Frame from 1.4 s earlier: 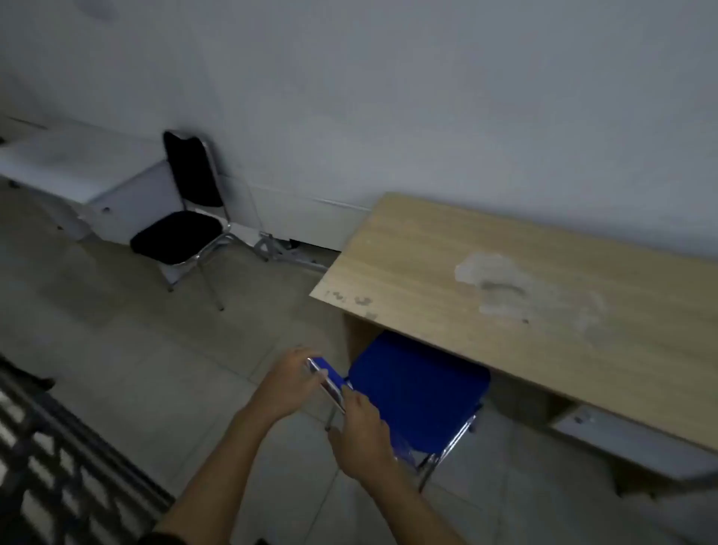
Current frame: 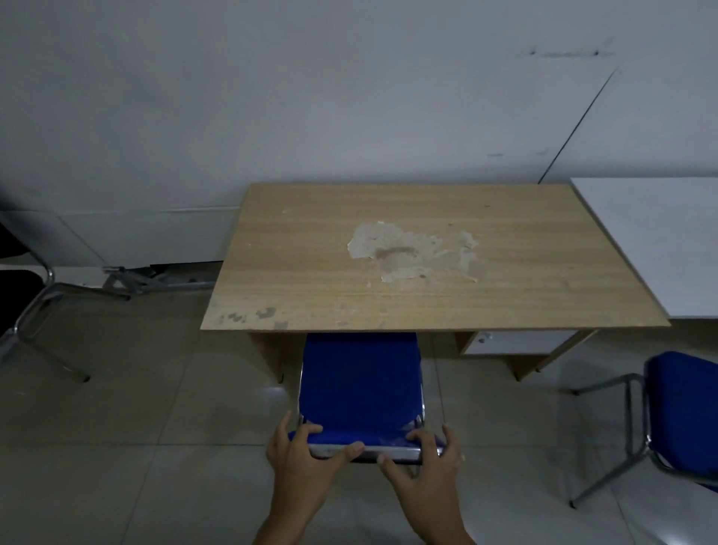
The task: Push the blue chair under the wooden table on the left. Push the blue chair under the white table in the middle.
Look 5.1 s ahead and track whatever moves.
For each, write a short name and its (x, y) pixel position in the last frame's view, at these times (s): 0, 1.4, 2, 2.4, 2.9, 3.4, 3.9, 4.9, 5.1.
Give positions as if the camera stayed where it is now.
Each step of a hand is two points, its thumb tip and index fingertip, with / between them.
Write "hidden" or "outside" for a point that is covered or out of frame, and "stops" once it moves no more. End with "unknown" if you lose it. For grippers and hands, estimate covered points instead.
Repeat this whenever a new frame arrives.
blue chair with chrome frame: (361, 399) (373, 356) (418, 353) stops
blue chair with chrome frame: (682, 418) (682, 418) (682, 418) (682, 418) outside outside outside outside outside
left hand: (364, 445)/(327, 430) (361, 334)/(341, 330) (686, 422)/(646, 398) outside outside outside outside outside outside
right hand: (377, 461)/(402, 441) (408, 339)/(423, 323) outside outside outside outside outside outside outside

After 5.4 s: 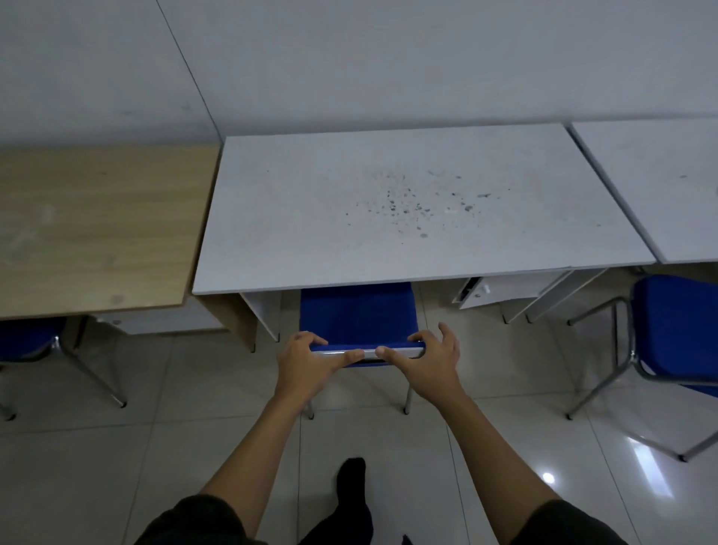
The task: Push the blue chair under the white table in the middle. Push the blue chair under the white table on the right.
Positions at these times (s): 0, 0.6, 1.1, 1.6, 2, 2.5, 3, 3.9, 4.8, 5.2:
blue chair with chrome frame: (359, 330) (365, 281) (338, 298) stops
blue chair with chrome frame: (678, 337) (678, 337) (678, 337) (678, 337) (678, 337) (678, 337) (698, 352) outside (710, 319) (688, 298)
left hand: (360, 350)/(328, 346) (359, 273)/(332, 280) (441, 272)/(428, 276) outside outside outside outside outside outside outside
right hand: (381, 350)/(406, 341) (379, 273)/(399, 274) (453, 282)/(463, 268) outside outside outside outside outside outside outside

